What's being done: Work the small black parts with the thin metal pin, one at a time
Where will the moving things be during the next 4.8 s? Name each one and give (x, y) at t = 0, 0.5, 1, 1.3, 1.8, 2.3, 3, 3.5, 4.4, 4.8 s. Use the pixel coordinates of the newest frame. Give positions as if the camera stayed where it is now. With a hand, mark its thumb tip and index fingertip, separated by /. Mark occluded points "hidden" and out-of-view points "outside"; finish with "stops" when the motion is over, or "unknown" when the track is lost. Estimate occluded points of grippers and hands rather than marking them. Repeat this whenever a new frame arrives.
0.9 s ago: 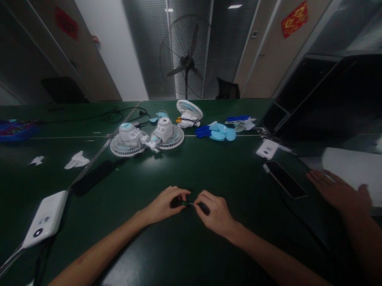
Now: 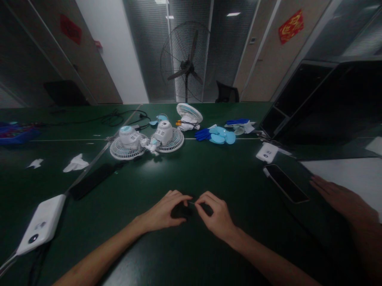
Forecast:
small black part: (189, 204) (156, 171) (148, 168) (149, 168) (150, 166) (150, 167) (184, 205) (187, 208) (169, 180) (144, 166)
left hand: (186, 222)/(193, 201) (155, 174)/(159, 172) (146, 172)/(144, 165) (143, 173)/(141, 171) (149, 167)/(149, 165) (149, 169)/(148, 165) (184, 210)/(186, 206) (188, 215)/(190, 212) (167, 185)/(172, 181) (144, 170)/(144, 166)

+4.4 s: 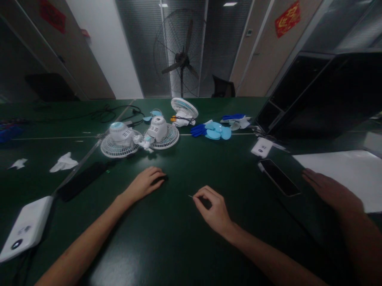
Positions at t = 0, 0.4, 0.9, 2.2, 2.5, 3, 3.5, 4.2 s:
thin metal pin: (190, 196) (190, 196) (190, 196) (190, 196) (190, 197) (187, 202) stops
small black part: (164, 178) (138, 164) (135, 165) (138, 165) (150, 173) (178, 200) (179, 201) (180, 203)
left hand: (162, 183)/(166, 178) (138, 168)/(138, 164) (132, 165)/(131, 162) (137, 166)/(135, 164) (152, 175)/(151, 173) (180, 205)/(181, 201) (182, 207)/(183, 204) (181, 207)/(183, 204)
right hand: (197, 198)/(195, 201) (196, 198)/(194, 201) (196, 198)/(194, 201) (196, 199)/(194, 201) (196, 199)/(194, 201) (194, 203)/(192, 206) stops

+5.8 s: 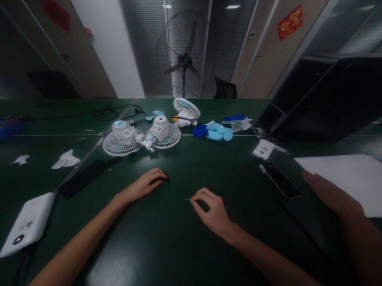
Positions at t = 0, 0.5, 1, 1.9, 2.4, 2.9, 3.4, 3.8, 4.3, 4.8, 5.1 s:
small black part: (166, 180) (140, 164) (142, 164) (143, 163) (174, 193) (180, 202) (182, 203) (169, 183) (137, 163) stops
left hand: (161, 183)/(168, 181) (138, 169)/(139, 161) (136, 166)/(135, 164) (142, 164)/(140, 162) (174, 195)/(175, 192) (181, 207)/(183, 203) (183, 214)/(186, 206) (166, 186)/(170, 184) (135, 166)/(135, 159) stops

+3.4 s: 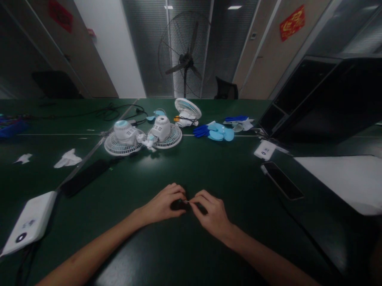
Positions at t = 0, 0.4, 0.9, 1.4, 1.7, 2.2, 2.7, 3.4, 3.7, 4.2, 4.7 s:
small black part: (183, 203) (171, 183) (138, 162) (139, 163) (139, 162) (140, 163) (140, 163) (140, 162) (141, 162) (182, 198) (183, 201)
left hand: (184, 214)/(187, 206) (167, 186)/(171, 184) (136, 166)/(136, 159) (135, 163)/(135, 159) (136, 163)/(138, 160) (139, 168)/(141, 165) (141, 170)/(141, 170) (139, 164)/(137, 162) (142, 166)/(142, 162) (183, 203)/(187, 196) (184, 208)/(189, 199)

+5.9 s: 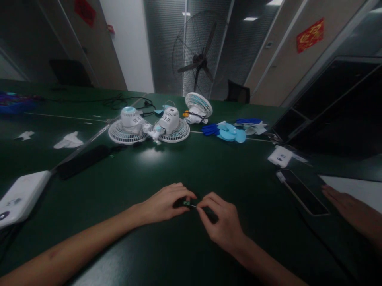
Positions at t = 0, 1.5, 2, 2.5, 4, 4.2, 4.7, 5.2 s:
small black part: (187, 203) (145, 155) (144, 155) (146, 154) (185, 204) (186, 204) (162, 163) (143, 154)
left hand: (190, 212)/(197, 200) (140, 159)/(142, 153) (140, 155)/(138, 153) (146, 155)/(143, 153) (188, 214)/(188, 207) (187, 214)/(188, 207) (159, 168)/(163, 164) (138, 155)/(138, 149)

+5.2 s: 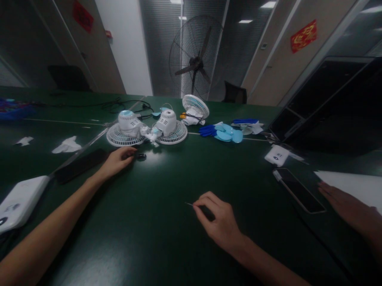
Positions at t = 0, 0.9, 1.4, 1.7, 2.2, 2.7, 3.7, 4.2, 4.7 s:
small black part: (140, 156) (141, 156) (142, 156) (142, 156) (154, 165) (183, 202) (184, 206) stops
left hand: (135, 158)/(136, 151) (137, 154)/(137, 150) (141, 155)/(141, 153) (141, 156)/(140, 154) (154, 168)/(154, 166) (180, 206)/(183, 203) (182, 212)/(185, 208) (181, 211)/(184, 208) (183, 213)/(184, 209)

